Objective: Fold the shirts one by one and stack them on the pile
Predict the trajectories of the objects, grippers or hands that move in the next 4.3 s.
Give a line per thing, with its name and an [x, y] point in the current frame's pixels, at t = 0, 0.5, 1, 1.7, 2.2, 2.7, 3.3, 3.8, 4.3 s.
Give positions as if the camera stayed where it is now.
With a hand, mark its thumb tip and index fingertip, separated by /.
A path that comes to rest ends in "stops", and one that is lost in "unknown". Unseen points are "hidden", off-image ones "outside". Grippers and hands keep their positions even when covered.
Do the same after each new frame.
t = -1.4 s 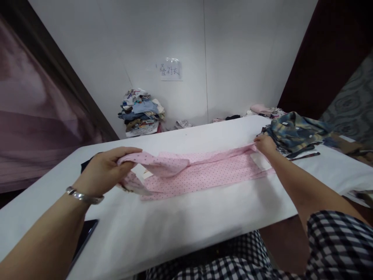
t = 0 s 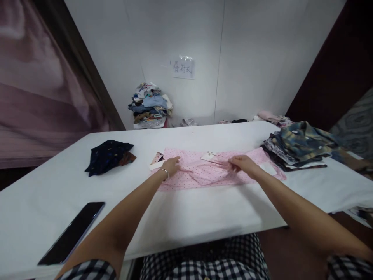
pink dotted shirt: [217, 170] [215, 170] [213, 167] [221, 170] [218, 171] [219, 169] [205, 169] stops
right hand: [227, 161]/[227, 166] [210, 158]/[212, 158] [263, 137]/[264, 138] [266, 159]/[266, 157] [248, 155]/[247, 148] [238, 162]/[239, 156] [273, 163]/[272, 162] [265, 156]/[271, 159] [261, 150]/[259, 151]

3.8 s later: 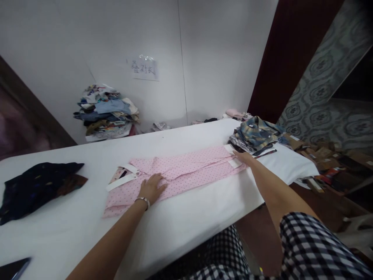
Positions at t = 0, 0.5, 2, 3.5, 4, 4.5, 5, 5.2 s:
pink dotted shirt: [181, 173] [178, 175] [181, 175] [164, 181] [164, 190] [160, 189] stops
left hand: [165, 184]/[163, 179] [165, 184]/[164, 178] [177, 175]/[177, 170] [163, 189]/[159, 184] [154, 191]/[158, 191] [144, 199]/[147, 199] [137, 205]/[136, 210] [138, 216]/[139, 219]
right hand: [232, 152]/[237, 154] [226, 148]/[226, 148] [215, 157]/[215, 157] [186, 177]/[187, 173] [188, 183]/[189, 190] [185, 178]/[190, 188] [191, 176]/[197, 180] [177, 162]/[179, 160]

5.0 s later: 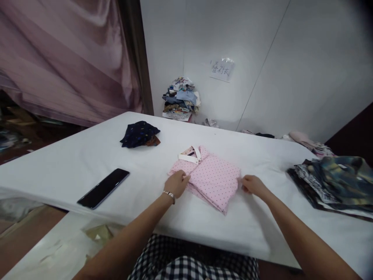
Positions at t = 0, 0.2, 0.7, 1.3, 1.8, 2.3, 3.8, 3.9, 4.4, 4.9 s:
pink dotted shirt: [209, 177] [207, 177] [208, 178] [207, 179] [212, 181] [211, 180] [208, 181] [209, 181] [212, 181] [228, 135]
left hand: [189, 177]/[186, 179] [189, 185]/[186, 188] [195, 182]/[194, 181] [189, 186]/[184, 188] [204, 180]/[199, 178] [199, 180]/[197, 179] [200, 181]/[196, 180] [201, 181]/[196, 180] [202, 184]/[196, 180] [203, 136]/[202, 124]
right hand: [237, 179]/[241, 186] [229, 160]/[229, 159] [215, 160]/[217, 157] [213, 164]/[215, 160] [219, 161]/[222, 157] [228, 162]/[227, 166] [212, 156]/[211, 156] [213, 154]/[213, 154] [221, 165]/[221, 164] [251, 144]/[249, 138]

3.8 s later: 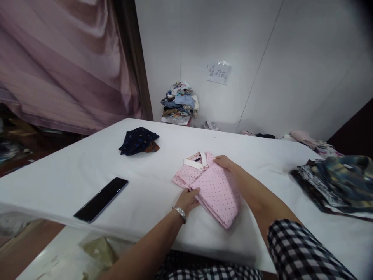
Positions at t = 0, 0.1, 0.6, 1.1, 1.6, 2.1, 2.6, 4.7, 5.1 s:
pink dotted shirt: [210, 187] [210, 187] [213, 187] [227, 140] [222, 203] [222, 209] [222, 208] [203, 167] [204, 168]
left hand: [201, 188]/[197, 187] [202, 188]/[197, 187] [203, 191]/[197, 187] [201, 142]/[201, 129] [199, 220]/[199, 203] [192, 224]/[197, 202] [201, 190]/[199, 188] [190, 161]/[188, 157] [192, 163]/[187, 154]
right hand: [213, 161]/[212, 160] [213, 159]/[214, 158] [223, 170]/[222, 168] [251, 148]/[249, 142] [256, 229]/[240, 209] [258, 233]/[245, 209] [250, 197]/[247, 184] [216, 165]/[216, 163] [221, 163]/[222, 157]

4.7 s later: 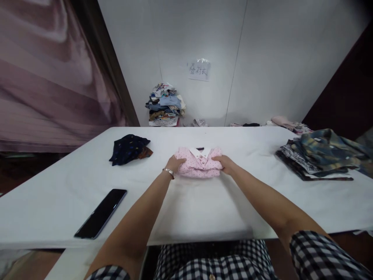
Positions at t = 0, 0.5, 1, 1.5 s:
left hand: [186, 159]/[183, 156] [188, 160]/[182, 153] [190, 168]/[193, 166] [195, 170]/[194, 162]
right hand: [211, 158]/[210, 156] [215, 156]/[215, 150] [213, 165]/[208, 163] [204, 163]/[203, 157]

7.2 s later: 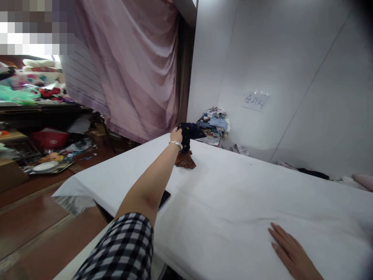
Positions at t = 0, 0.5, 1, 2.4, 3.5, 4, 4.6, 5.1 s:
navy shirt with colored dots: hidden [249, 193] [240, 206] [295, 201] [289, 161] [274, 204] [290, 208] [285, 210]
right hand: [273, 249]/[269, 230] [274, 242]/[268, 227] [269, 230]/[266, 215] [279, 190]/[274, 183] outside [325, 201]/[303, 190] [370, 235]/[371, 233] [317, 267]/[298, 236]

